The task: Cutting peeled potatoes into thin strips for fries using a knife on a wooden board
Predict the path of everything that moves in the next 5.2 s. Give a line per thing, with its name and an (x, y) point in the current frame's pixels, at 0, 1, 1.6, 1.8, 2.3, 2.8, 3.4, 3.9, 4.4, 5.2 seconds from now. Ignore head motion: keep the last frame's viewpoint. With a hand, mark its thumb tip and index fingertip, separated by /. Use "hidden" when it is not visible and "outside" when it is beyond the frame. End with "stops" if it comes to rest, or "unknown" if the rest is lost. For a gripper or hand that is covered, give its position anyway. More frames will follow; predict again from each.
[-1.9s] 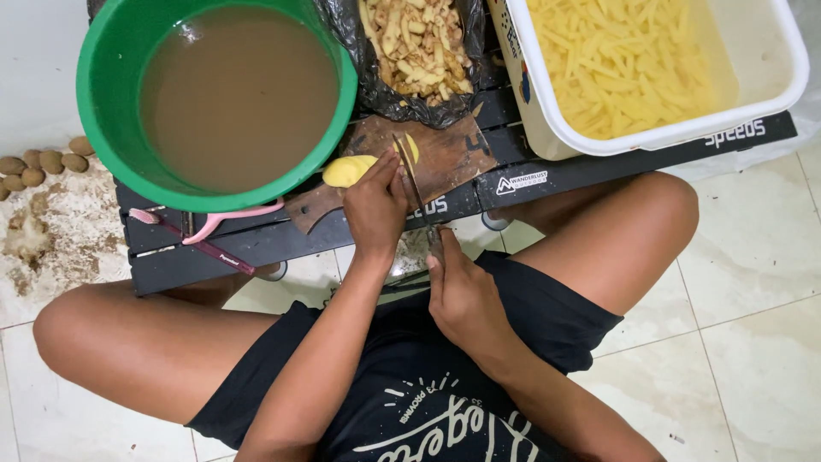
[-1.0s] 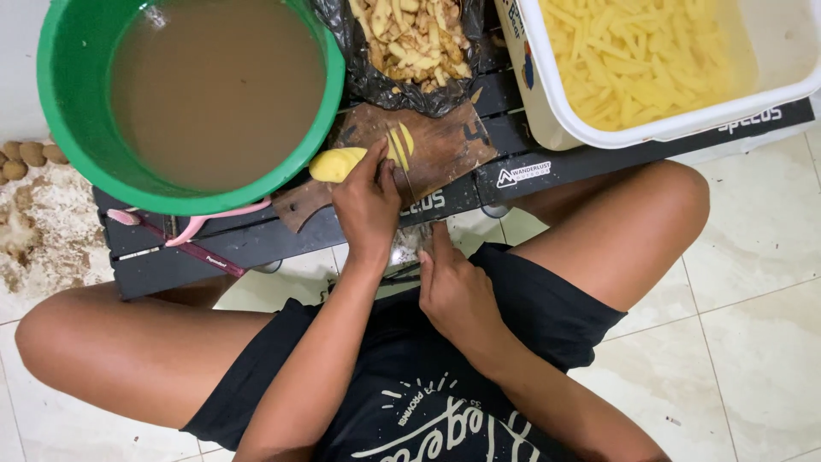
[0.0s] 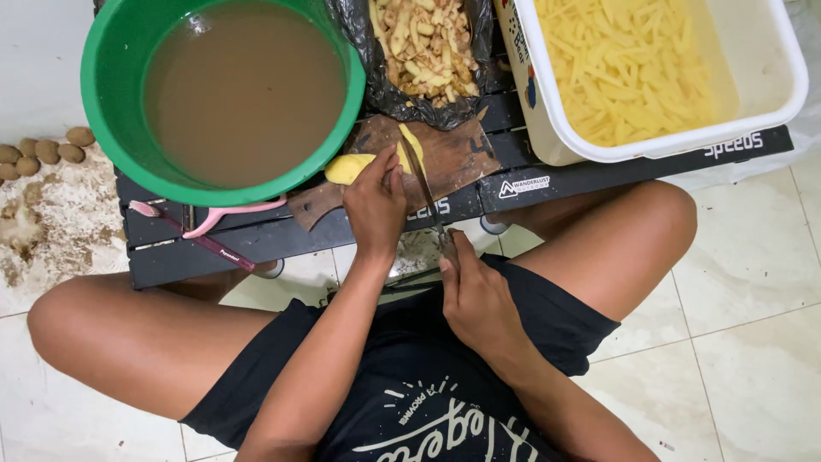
kitchen knife: (434, 213) (423, 212) (439, 230) (447, 225) (486, 221) (513, 220) (435, 202) (463, 201) (459, 203) (459, 207)
small batch of potato strips: (408, 150) (404, 150) (410, 155) (413, 153) (432, 155) (427, 146) (425, 145) (453, 144) stops
left hand: (398, 171)/(396, 149) (397, 172)/(391, 143) (399, 171)/(391, 142) (408, 178)/(401, 145) (459, 199)/(454, 184) (454, 175)/(441, 154) (353, 198)/(343, 171) (355, 192)/(352, 165) (344, 190)/(348, 168) (413, 194)/(400, 167)
right hand: (444, 262)/(451, 232) (431, 257)/(441, 227) (455, 282)/(461, 252) (465, 278)/(472, 248) (498, 265)/(500, 230) (537, 276)/(543, 239) (445, 243)/(454, 214) (472, 244)/(483, 218) (472, 250)/(479, 221) (473, 252)/(484, 225)

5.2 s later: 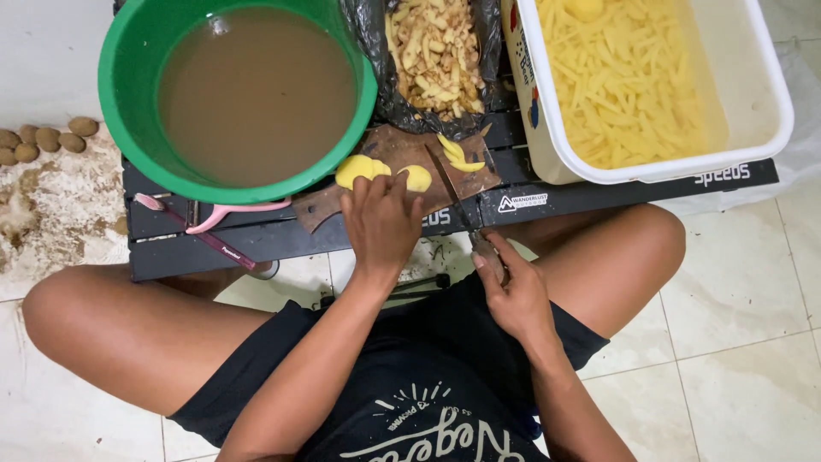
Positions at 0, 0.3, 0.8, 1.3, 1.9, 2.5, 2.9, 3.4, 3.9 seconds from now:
kitchen knife: (464, 217) (463, 222) (462, 218) (452, 216) (446, 209) (446, 209) (446, 206) (451, 214) (448, 214)
round potato slice: (416, 178) (418, 178) (423, 163) stops
left hand: (418, 202)/(407, 176) (423, 199)/(412, 174) (425, 183)/(425, 161) (425, 174)/(424, 160) (426, 174)/(423, 162) (424, 173)/(423, 158) (423, 174)/(424, 160) (424, 173)/(425, 157) (421, 167)/(423, 162)
right hand: (476, 262)/(487, 236) (473, 267)/(484, 244) (468, 267)/(478, 241) (456, 254)/(465, 219) (450, 255)/(459, 220) (449, 253)/(457, 219) (449, 251)/(459, 217) (454, 256)/(465, 222) (447, 257)/(460, 223)

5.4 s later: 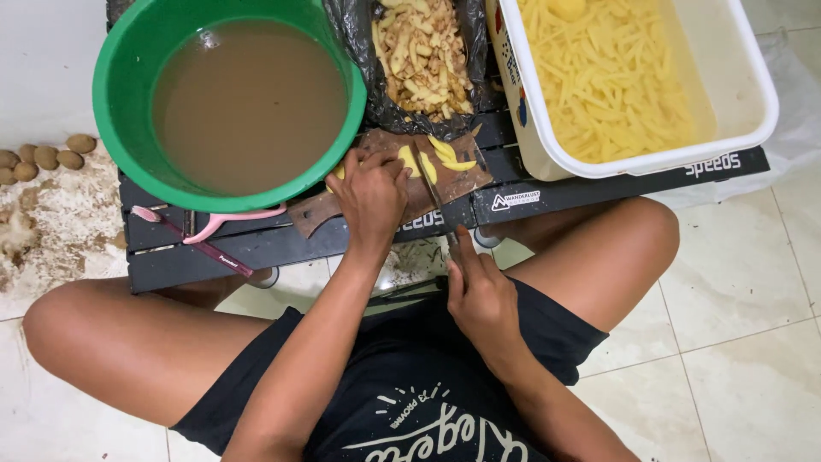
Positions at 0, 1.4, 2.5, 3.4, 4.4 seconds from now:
kitchen knife: (443, 218) (436, 224) (427, 216) (444, 243) (431, 222)
stack of potato slices: (337, 173) (337, 173) (337, 173) (337, 173) (367, 182)
left hand: (409, 172)/(404, 167) (402, 169)/(402, 167) (396, 167)/(400, 167) (397, 173)/(395, 168) (380, 207)/(372, 169)
right hand: (448, 263)/(458, 226) (446, 281)/(453, 243) (435, 263)/(441, 224) (461, 299)/(464, 257) (439, 265)/(451, 236)

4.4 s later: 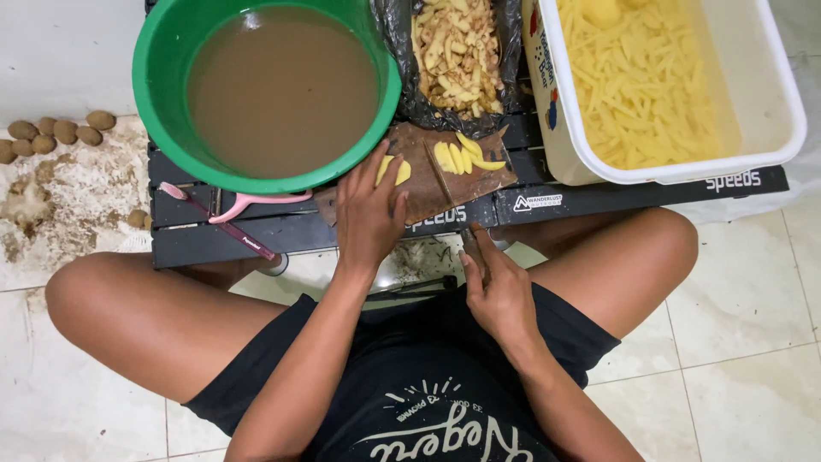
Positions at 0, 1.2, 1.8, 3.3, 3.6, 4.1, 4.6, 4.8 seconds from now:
kitchen knife: (457, 214) (468, 214) (515, 210) (509, 223) (463, 222) (455, 215) stops
stack of potato slices: (393, 171) (409, 170) (370, 182) (422, 170) (425, 166) stops
left hand: (405, 196)/(401, 158) (422, 172)/(421, 166) (449, 173)/(448, 166) (413, 191)/(421, 162) (429, 188)/(424, 164) (432, 184)/(428, 166) stops
right hand: (462, 257)/(474, 230) (470, 254)/(482, 228) (519, 249)/(533, 222) (519, 279)/(531, 248) (469, 265)/(477, 232) (458, 259)/(469, 226) stops

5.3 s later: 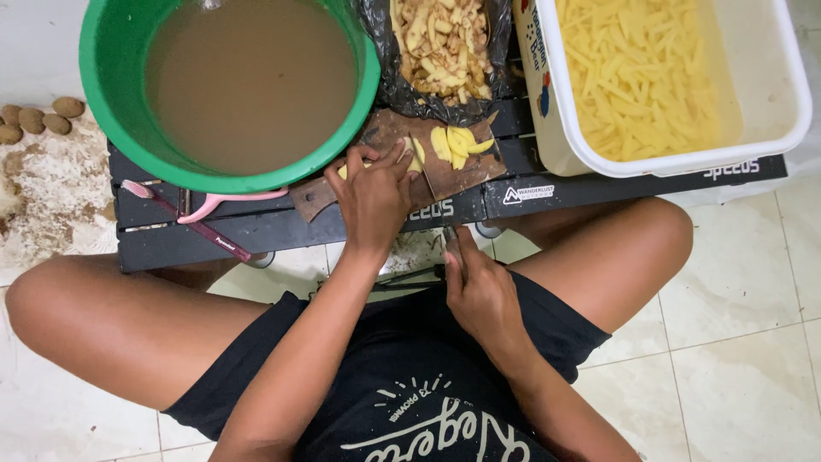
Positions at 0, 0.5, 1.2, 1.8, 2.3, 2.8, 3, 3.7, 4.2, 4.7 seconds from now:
kitchen knife: (437, 213) (463, 246) (442, 216) (436, 215) (436, 213) (444, 226) (454, 241) (455, 235) (471, 239) (435, 217)
right hand: (445, 258)/(456, 229) (482, 307)/(488, 268) (448, 260)/(460, 229) (444, 263)/(455, 229) (443, 258)/(454, 224) (450, 278)/(460, 242) (471, 304)/(480, 264) (468, 287)/(473, 250) (492, 300)/(498, 261) (447, 262)/(454, 226)

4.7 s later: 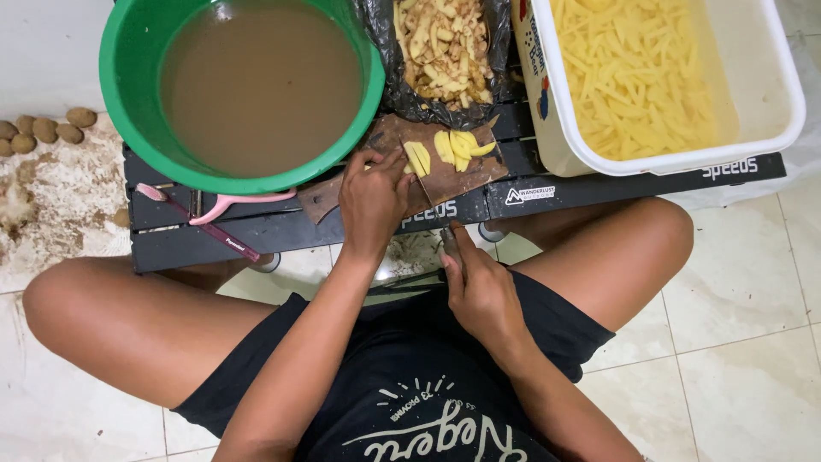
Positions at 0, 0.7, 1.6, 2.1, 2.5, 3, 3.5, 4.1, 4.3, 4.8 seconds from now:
kitchen knife: (435, 213) (435, 213) (438, 214) (437, 212) (450, 233) (448, 225) (444, 222) (431, 217) (429, 217) (436, 230)
right hand: (447, 256)/(453, 222) (443, 261)/(453, 225) (445, 261)/(453, 228) (448, 260)/(457, 228) (461, 294)/(467, 255) (469, 286)/(471, 252) (459, 275)/(460, 240) (440, 264)/(448, 231) (437, 262)/(446, 230) (444, 284)/(455, 249)

